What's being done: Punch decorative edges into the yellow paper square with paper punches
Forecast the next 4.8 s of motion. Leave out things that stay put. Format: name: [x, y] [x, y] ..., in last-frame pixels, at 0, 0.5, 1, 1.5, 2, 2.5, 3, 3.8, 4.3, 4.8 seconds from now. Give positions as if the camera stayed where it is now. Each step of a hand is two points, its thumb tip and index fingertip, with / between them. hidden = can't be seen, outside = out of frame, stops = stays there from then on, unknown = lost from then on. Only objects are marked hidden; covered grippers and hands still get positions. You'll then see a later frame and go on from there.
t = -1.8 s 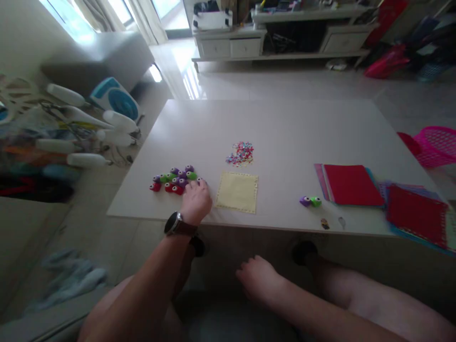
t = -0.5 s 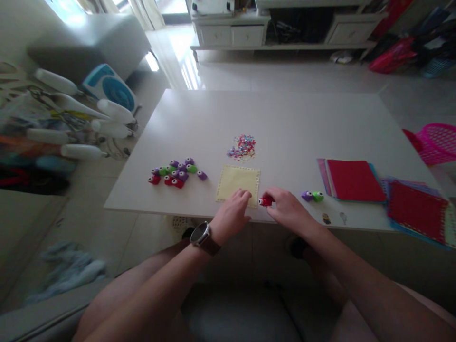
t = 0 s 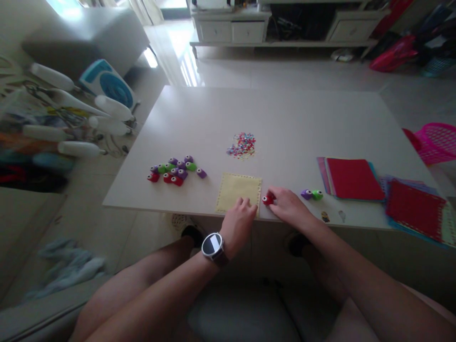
left hand: [248, 215]/[254, 214] [250, 212]/[254, 214] [249, 212]/[254, 214] [250, 213]/[254, 214] [250, 214]/[255, 214] [250, 216]/[256, 213] [247, 215]/[264, 203] [250, 217]/[263, 206] [250, 216]/[260, 203] [247, 214]/[257, 208]
right hand: [270, 202]/[268, 202] [267, 206]/[265, 203] [267, 206]/[266, 203] [265, 208]/[263, 204] [261, 204]/[261, 205] [259, 203]/[258, 204] [260, 202]/[259, 202] [259, 205]/[259, 202] [262, 207]/[259, 204] [264, 207]/[261, 206]

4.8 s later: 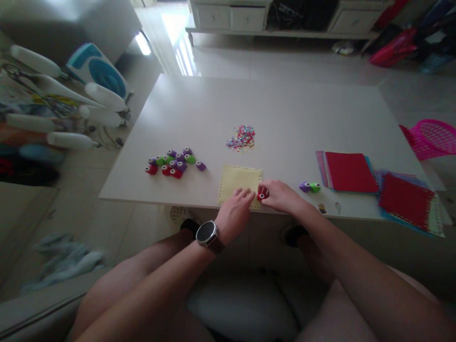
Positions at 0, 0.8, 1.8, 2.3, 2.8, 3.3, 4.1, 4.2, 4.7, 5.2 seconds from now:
yellow paper square: [240, 186] [239, 186] [240, 187] [239, 187] [240, 187] [240, 187] [242, 178] [244, 176] [250, 166] [248, 165]
red paper punch: [263, 194] [261, 196] [261, 196] [262, 196] [261, 195] [262, 193] [261, 188] [263, 185] [261, 181] [260, 180]
left hand: [247, 206]/[256, 200] [249, 208]/[258, 194] [249, 212]/[258, 192] [248, 213]/[260, 191] [247, 212]/[259, 191] [248, 214]/[255, 196] [248, 204]/[250, 185] [242, 191]/[241, 171] [245, 178]/[242, 170] [257, 178]/[254, 183]
right hand: [264, 199]/[261, 198] [262, 199]/[261, 198] [264, 200]/[262, 199] [262, 200]/[263, 201] [262, 198]/[264, 199] [262, 196]/[261, 196] [259, 188]/[259, 186] [259, 182]/[258, 180] [261, 173]/[259, 174] [259, 171]/[259, 173]

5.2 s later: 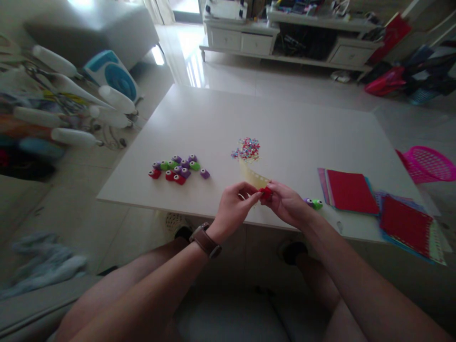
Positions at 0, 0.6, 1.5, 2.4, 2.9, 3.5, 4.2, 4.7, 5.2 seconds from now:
yellow paper square: [254, 178] [241, 178] [240, 191] stops
left hand: [263, 192]/[260, 196] [242, 182]/[250, 187] [263, 218]/[263, 228] [249, 215]/[258, 211] [249, 218]/[258, 208] [252, 210]/[257, 206] [265, 198]/[260, 202] [259, 195]/[257, 200] [264, 196]/[258, 201]
right hand: [265, 185]/[264, 186] [257, 191]/[260, 185] [257, 199]/[261, 200] [258, 202]/[264, 202] [268, 203]/[269, 202] [265, 199]/[268, 199] [263, 197]/[262, 197] [264, 193]/[268, 193] [262, 194]/[263, 196]

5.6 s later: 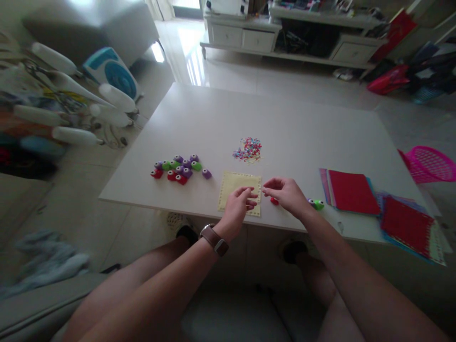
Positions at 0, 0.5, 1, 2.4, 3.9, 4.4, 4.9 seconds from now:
red paper punch: [274, 199] [274, 199] [276, 198] hidden [303, 192] stops
purple paper punch: [207, 174] [207, 174] [207, 174] hidden [273, 203] stops
left hand: [253, 191]/[255, 191] [251, 200]/[252, 197] [258, 209]/[259, 208] [209, 191]/[213, 187] [249, 221]/[254, 222] [250, 216]/[254, 220] [251, 215]/[255, 219]
right hand: [260, 190]/[263, 190] [264, 154]/[261, 150] [275, 200]/[272, 201] [283, 200]/[281, 200] [275, 207]/[272, 206] [272, 209]/[268, 206] [270, 210]/[268, 207]

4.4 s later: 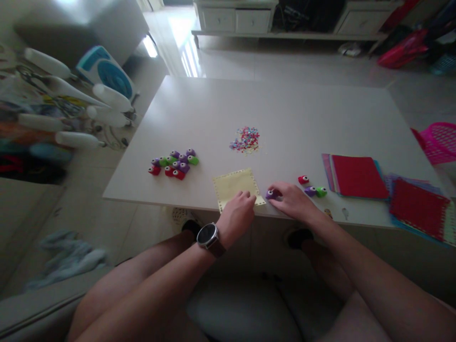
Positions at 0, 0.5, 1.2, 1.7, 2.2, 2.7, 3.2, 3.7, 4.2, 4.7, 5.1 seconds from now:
purple paper punch: [272, 195] [270, 195] [270, 196] [267, 198] [265, 199] [266, 198] [266, 196] [272, 195] [282, 188] [280, 191] [282, 188]
left hand: [249, 207]/[254, 210] [250, 205]/[254, 209] [250, 206]/[254, 209] [251, 208]/[256, 208] [251, 210]/[258, 209] [250, 211]/[267, 199] [252, 211]/[266, 202] [252, 211]/[260, 204] [247, 207]/[252, 203] stops
right hand: [272, 198]/[268, 196] [270, 200]/[267, 197] [269, 202]/[265, 198] [265, 198]/[265, 196] [263, 198]/[263, 198] [263, 198]/[264, 198] [262, 200]/[263, 197] [269, 196]/[270, 190] [283, 189]/[278, 187] [279, 193]/[263, 180] [281, 188]/[275, 188]

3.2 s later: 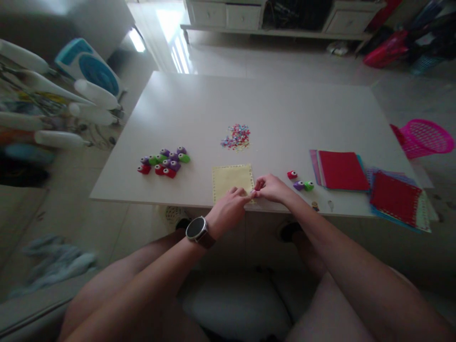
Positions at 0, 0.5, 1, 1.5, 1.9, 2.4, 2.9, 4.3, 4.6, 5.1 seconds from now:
purple paper punch: [256, 192] [262, 191] [272, 184] [270, 186] [272, 183] [280, 180] hidden [289, 182] stops
green paper punch: [184, 158] [184, 158] [184, 158] [184, 158] [184, 158] [184, 158] [184, 158] [184, 158] [190, 160] [200, 164]
left hand: [243, 206]/[257, 197] [243, 206]/[252, 199] [238, 203]/[243, 199] [240, 205]/[244, 201] [240, 205]/[244, 201] [241, 212]/[249, 197] [234, 190]/[240, 195] [243, 193]/[237, 190] [206, 172]/[196, 160] [198, 172]/[198, 166]
right hand: [253, 196]/[254, 193] [260, 191]/[261, 186] [274, 185]/[268, 183] [269, 189]/[254, 177] [271, 184]/[265, 184] [279, 183]/[274, 180] [271, 184]/[269, 183] [259, 194]/[258, 195] [260, 196]/[259, 197] [264, 194]/[263, 195]

